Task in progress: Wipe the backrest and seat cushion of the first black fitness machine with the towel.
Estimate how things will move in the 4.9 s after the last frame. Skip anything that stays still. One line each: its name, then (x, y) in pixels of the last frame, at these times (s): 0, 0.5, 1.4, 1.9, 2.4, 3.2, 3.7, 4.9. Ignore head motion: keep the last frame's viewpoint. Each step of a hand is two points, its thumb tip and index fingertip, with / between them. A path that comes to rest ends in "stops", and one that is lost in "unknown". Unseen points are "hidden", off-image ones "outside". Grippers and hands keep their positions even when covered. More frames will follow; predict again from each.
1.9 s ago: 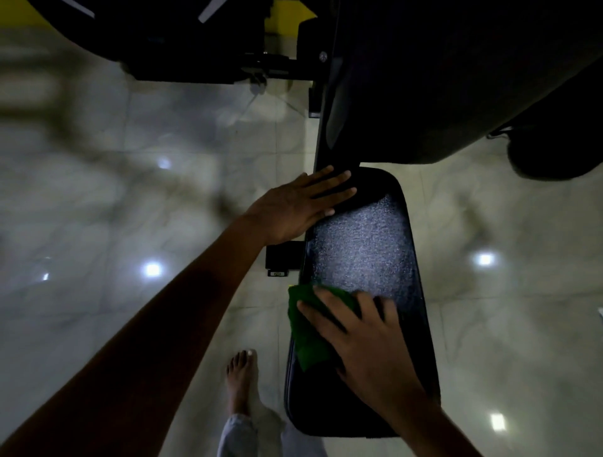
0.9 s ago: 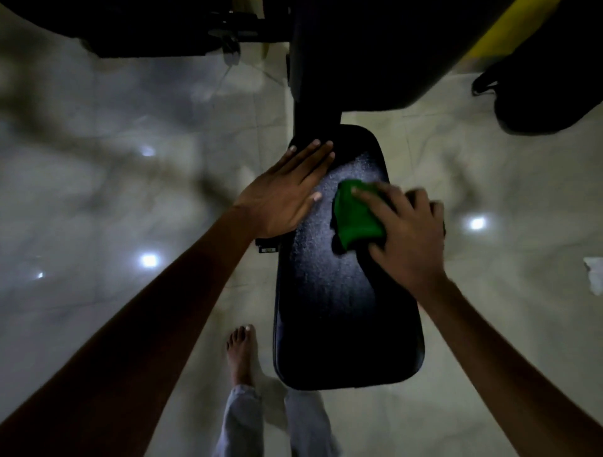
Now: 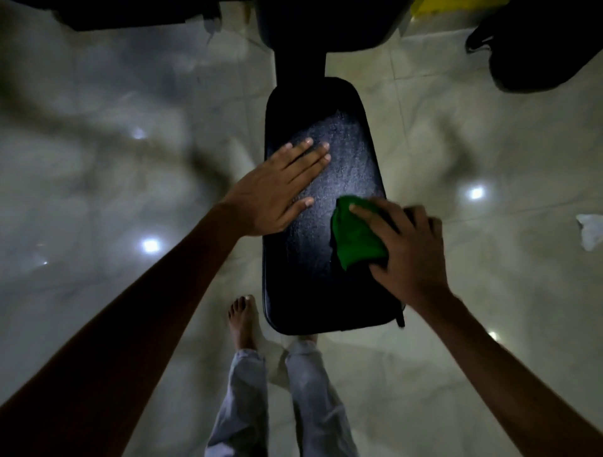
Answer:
green and black towel: (363, 233) (365, 282) (280, 318) (395, 203) (388, 123) (376, 115) (386, 136) (415, 231)
left hand: (313, 195)/(322, 153) (310, 206)/(318, 167) (311, 203)/(323, 169) (336, 169)/(334, 140) (347, 152)/(341, 112) (345, 153)/(340, 114) (346, 155)/(342, 114) (351, 156)/(343, 113)
right hand: (368, 255)/(356, 200) (371, 318)/(358, 256) (286, 330)/(266, 286) (402, 221)/(399, 172) (379, 128)/(384, 114) (371, 111)/(376, 87) (375, 141)/(384, 119) (406, 234)/(408, 231)

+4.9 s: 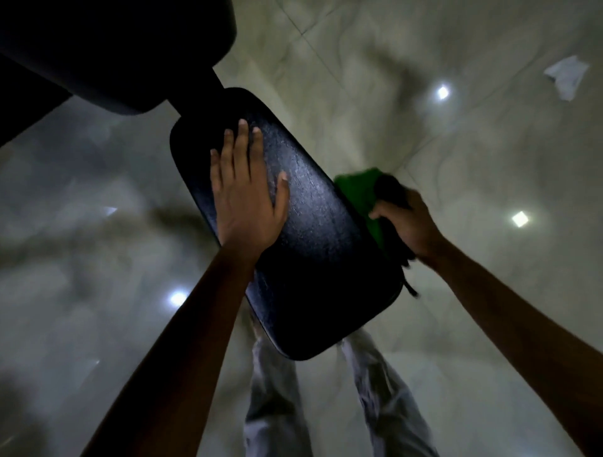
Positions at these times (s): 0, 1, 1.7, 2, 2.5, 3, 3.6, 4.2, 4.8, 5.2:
green and black towel: (377, 205) (417, 297) (365, 338) (379, 339) (317, 210) (276, 188) (212, 267) (271, 362) (247, 338) (243, 319)
left hand: (278, 168)/(249, 129) (331, 266)/(354, 217) (328, 267)/(348, 214) (319, 248)/(327, 201) (297, 226)/(288, 170) (301, 229)/(267, 198) (310, 255)/(268, 255) (318, 295)/(297, 334) (303, 302)/(281, 337) (304, 299)/(278, 338)
right hand: (370, 213)/(371, 209) (422, 290)/(427, 279) (364, 340)/(378, 336) (362, 330)/(391, 329) (300, 240)/(337, 198) (280, 214)/(284, 165) (215, 257)/(182, 284) (255, 359)/(255, 387) (237, 325)/(236, 351) (239, 305)/(229, 334)

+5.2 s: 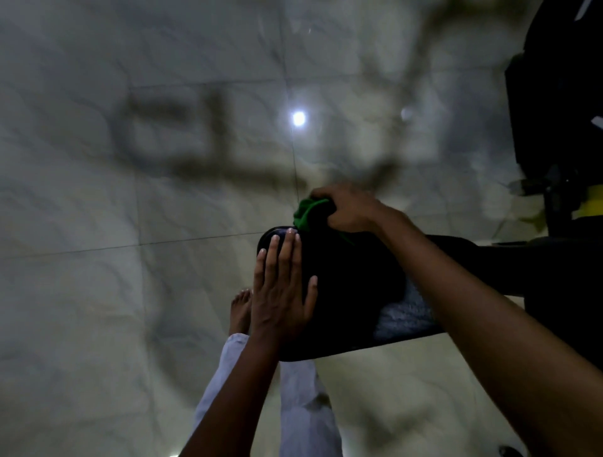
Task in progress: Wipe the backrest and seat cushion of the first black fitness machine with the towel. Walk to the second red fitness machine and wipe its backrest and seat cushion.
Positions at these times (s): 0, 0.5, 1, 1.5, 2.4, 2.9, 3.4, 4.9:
green and black towel: (317, 215) (341, 215) (404, 219) (491, 253) (432, 255) (492, 188) hidden hidden
left hand: (311, 275)/(293, 237) (314, 273)/(302, 235) (356, 266)/(357, 229) (358, 266)/(360, 229) (349, 261)/(341, 233) (273, 175)/(279, 130) unknown
right hand: (331, 221)/(310, 197) (357, 222)/(338, 199) (410, 228)/(406, 205) (481, 270)/(508, 259) (437, 279)/(460, 238) (483, 181)/outside unknown

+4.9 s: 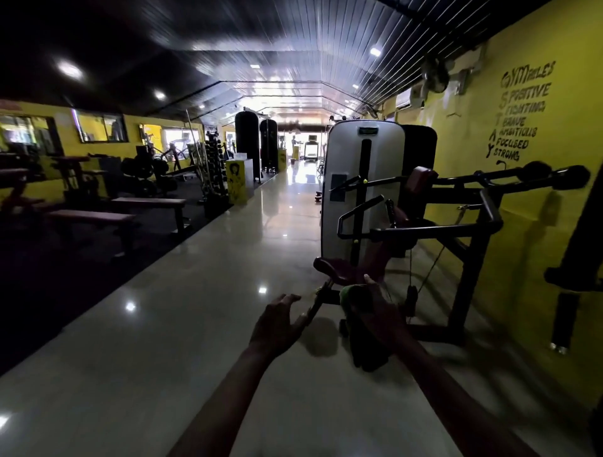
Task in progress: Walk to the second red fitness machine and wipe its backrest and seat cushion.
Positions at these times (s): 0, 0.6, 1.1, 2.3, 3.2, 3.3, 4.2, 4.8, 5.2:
green and black towel: (361, 318) (318, 250) (306, 224) (342, 239) (327, 258) (330, 258) (337, 266) (352, 269) (348, 263)
left hand: (304, 310)/(297, 292) (291, 250)/(288, 241) (284, 220)/(284, 216) (332, 229)/(334, 232) (333, 256)/(339, 259) (333, 257)/(339, 259) stops
right hand: (344, 301)/(362, 272) (309, 244)/(317, 240) (300, 219)/(308, 221) (342, 236)/(348, 239) (321, 258)/(331, 257) (321, 258)/(331, 257) (334, 267)/(344, 266) (347, 269)/(357, 269) (341, 265)/(350, 263)

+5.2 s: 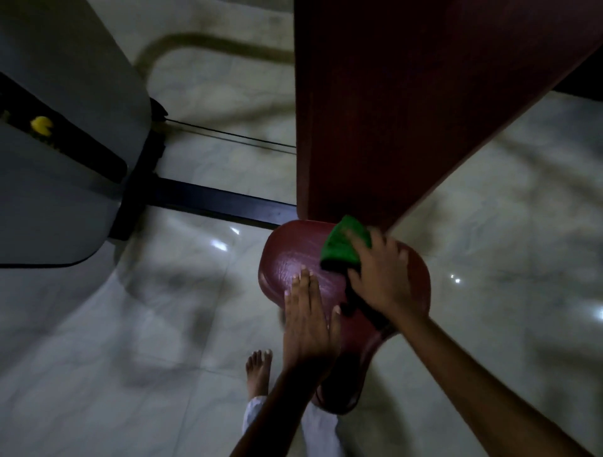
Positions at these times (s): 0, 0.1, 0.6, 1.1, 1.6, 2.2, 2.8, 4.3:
green and black towel: (347, 248) (341, 270) (338, 263) (315, 232) (293, 285) (283, 288) (268, 246) (438, 287)
left hand: (333, 311)/(309, 284) (334, 314)/(307, 288) (333, 325)/(301, 313) (336, 329)/(300, 318) (334, 332)/(294, 327) (333, 333)/(304, 343) (333, 329)/(306, 336) (385, 304)/(394, 271)
right hand: (349, 281)/(346, 239) (351, 294)/(335, 250) (354, 273)/(330, 232) (324, 243)/(309, 204) (330, 301)/(282, 277) (301, 283)/(253, 276) (278, 247)/(256, 230) (437, 277)/(442, 277)

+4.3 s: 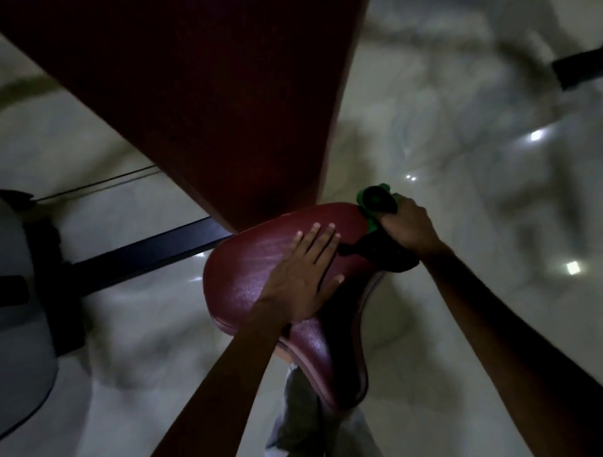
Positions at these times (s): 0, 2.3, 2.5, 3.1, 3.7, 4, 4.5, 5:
green and black towel: (382, 221) hidden (326, 428) (287, 376) (312, 363) (285, 337) (317, 300) (208, 34)
left hand: (342, 273)/(335, 233) (326, 295)/(332, 255) (322, 295)/(332, 256) (249, 293)/(264, 253) (242, 294)/(258, 254) (243, 288)/(248, 251) (254, 294)/(248, 268) (17, 132)/outside

